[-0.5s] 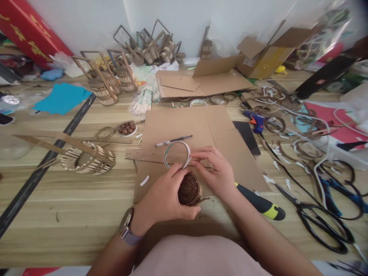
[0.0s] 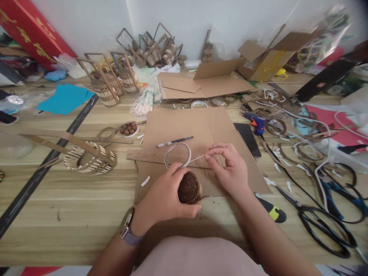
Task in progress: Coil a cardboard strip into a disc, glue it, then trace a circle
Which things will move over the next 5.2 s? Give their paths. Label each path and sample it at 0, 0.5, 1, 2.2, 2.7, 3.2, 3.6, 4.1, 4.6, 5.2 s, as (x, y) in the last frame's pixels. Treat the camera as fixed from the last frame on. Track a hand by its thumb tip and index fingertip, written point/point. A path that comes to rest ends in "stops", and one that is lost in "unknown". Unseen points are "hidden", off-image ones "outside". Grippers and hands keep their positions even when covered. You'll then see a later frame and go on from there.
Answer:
coiled cardboard disc: (189, 188) (191, 189) (191, 190) (187, 179) (188, 179) (189, 180) (190, 180) (191, 181) (190, 181) (186, 175)
small white tape piece: (197, 158) (194, 152) (194, 164) (205, 171) (203, 175) (202, 172) (200, 172) (202, 175) (200, 176) (195, 170)
left hand: (197, 208)/(194, 175) (195, 202)/(191, 178) (196, 205)/(191, 181) (201, 196)/(190, 164) (201, 198)/(193, 165) (202, 198)/(194, 165) (200, 194)/(195, 165) (202, 197)/(195, 164) (202, 196)/(193, 163) (191, 183)/(187, 158)
right hand: (207, 154)/(206, 156) (202, 158)/(194, 157) (199, 160)/(196, 163) (208, 170)/(201, 168) (204, 176)/(201, 174) (201, 178)/(199, 173) (199, 178)/(200, 171) (203, 178)/(203, 166) (199, 183)/(196, 174) (202, 175)/(200, 175)

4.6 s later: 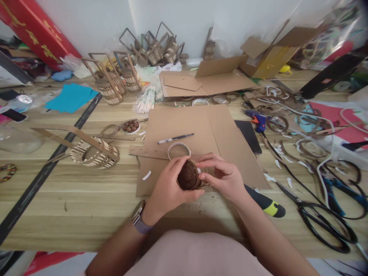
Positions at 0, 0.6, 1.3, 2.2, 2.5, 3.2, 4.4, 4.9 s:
small white tape piece: (198, 169) (194, 164) stops
left hand: (201, 189)/(192, 158) (191, 177)/(186, 152) stops
right hand: (197, 176)/(195, 167) (201, 169)/(199, 169) stops

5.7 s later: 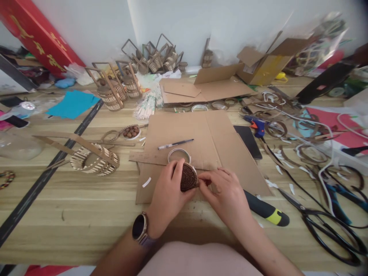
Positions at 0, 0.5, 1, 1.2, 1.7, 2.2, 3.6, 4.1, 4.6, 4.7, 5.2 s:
coiled cardboard disc: (188, 177) (189, 179) (191, 179) (192, 180) (194, 183) (194, 183) (196, 185) (199, 188) (194, 177) (192, 174) (195, 175)
small white tape piece: (194, 170) (196, 172) (203, 180) (227, 177) (281, 170) hidden hidden hidden hidden hidden hidden
left hand: (187, 184)/(186, 161) (189, 184)/(188, 162) (190, 186)/(190, 163) (190, 189)/(192, 164) (192, 191)/(195, 166) (193, 192)/(194, 165) (200, 196)/(199, 168) (202, 195)/(204, 171) (199, 191)/(189, 157) (188, 189)/(169, 154) (65, 132)/(51, 130)
right hand: (201, 178)/(198, 181) (201, 179)/(201, 184) (206, 179)/(205, 184) (213, 175)/(211, 180) (286, 176)/(289, 177) (297, 171)/(301, 175) (214, 186)/(211, 192) (211, 186)/(219, 192) (201, 185)/(201, 185) (205, 181)/(204, 182) (206, 180)/(207, 180)

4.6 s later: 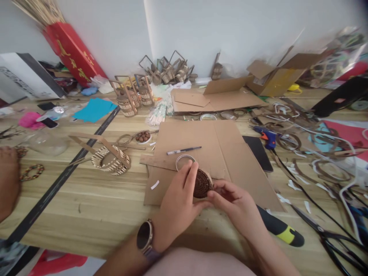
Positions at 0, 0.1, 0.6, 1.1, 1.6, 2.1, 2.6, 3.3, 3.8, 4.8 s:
coiled cardboard disc: (201, 183) (199, 180) (202, 182) (205, 180) (190, 183) (193, 185) (192, 186) (198, 192) (199, 192) (195, 199)
woven basket with long cardboard handle: (111, 160) (111, 160) (116, 161) (147, 171) (186, 202) (185, 198) (178, 196) (116, 168) (115, 163) (115, 163)
left hand: (205, 197)/(197, 163) (195, 194)/(179, 158) (96, 134)/(85, 132) (125, 151)/(125, 136) (181, 198)/(176, 197) (194, 210)/(192, 202) (161, 187)/(161, 181) (87, 148)/(83, 143) (84, 151)/(56, 138) (146, 129)/(140, 128)
right hand: (208, 191)/(208, 192) (211, 188)/(211, 189) (213, 186)/(214, 187) (218, 176)/(213, 169) (193, 182)/(200, 180) (194, 184)/(198, 185) (202, 178)/(210, 177) (209, 184)/(215, 185) (209, 184)/(214, 185) (206, 190)/(210, 191)

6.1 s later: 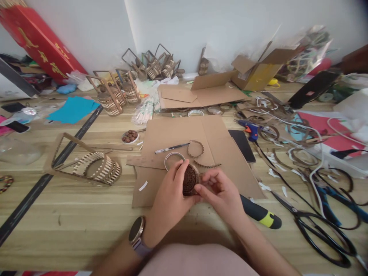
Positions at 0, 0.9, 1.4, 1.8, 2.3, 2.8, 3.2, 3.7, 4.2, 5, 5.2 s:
coiled cardboard disc: (190, 180) (184, 191) (185, 194) (188, 194) (185, 193) (181, 197) (182, 199) (185, 182) (183, 185) (182, 195) (181, 200)
short corrugated cardboard strip: (207, 166) (202, 168) (206, 188) (206, 190) (203, 196) (202, 196) hidden hidden hidden hidden hidden
left hand: (197, 193)/(190, 160) (185, 190)/(198, 181) (189, 184)/(197, 185) (193, 187)/(200, 192) (194, 197)/(196, 197) (189, 203)/(194, 175) (183, 205)/(189, 171) (189, 194)/(184, 161) (195, 202)/(182, 163) (192, 226)/(192, 177) (195, 226)/(195, 185)
right hand: (195, 183)/(203, 181) (204, 168)/(199, 167) (196, 189)/(186, 177) (193, 192)/(189, 190) (192, 197)/(186, 196) (189, 205)/(185, 196) (192, 199)/(183, 192) (200, 183)/(189, 185) (195, 190)/(188, 188) (195, 199)/(185, 199) (191, 209)/(180, 205)

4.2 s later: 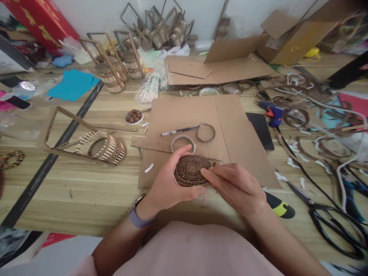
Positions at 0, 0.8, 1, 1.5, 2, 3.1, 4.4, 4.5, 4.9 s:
coiled cardboard disc: (193, 171) (192, 181) (190, 185) (190, 174) (183, 168) (190, 190) (191, 190) (190, 185) (188, 174)
thin white tape roll: (183, 146) (183, 146) (183, 146) (183, 146) (183, 146) (189, 156) (188, 155) (184, 152) (180, 150)
small white tape piece: hidden hidden hidden hidden hidden hidden (208, 154) (238, 137) (209, 167)
left hand: (207, 190)/(192, 147) (202, 213)/(202, 163) (204, 213)/(205, 171) (206, 194)/(200, 159) (192, 179)/(192, 155) (192, 205)/(202, 177) (194, 207)/(203, 180) (193, 202)/(199, 173) (199, 193)/(196, 162)
right hand: (207, 177)/(198, 174) (206, 187)/(195, 185) (202, 196)/(190, 191) (204, 181)/(202, 174) (203, 156)/(199, 157) (209, 151)/(207, 138) (220, 147)/(217, 149) (233, 137)/(234, 138) (212, 164)/(212, 164)

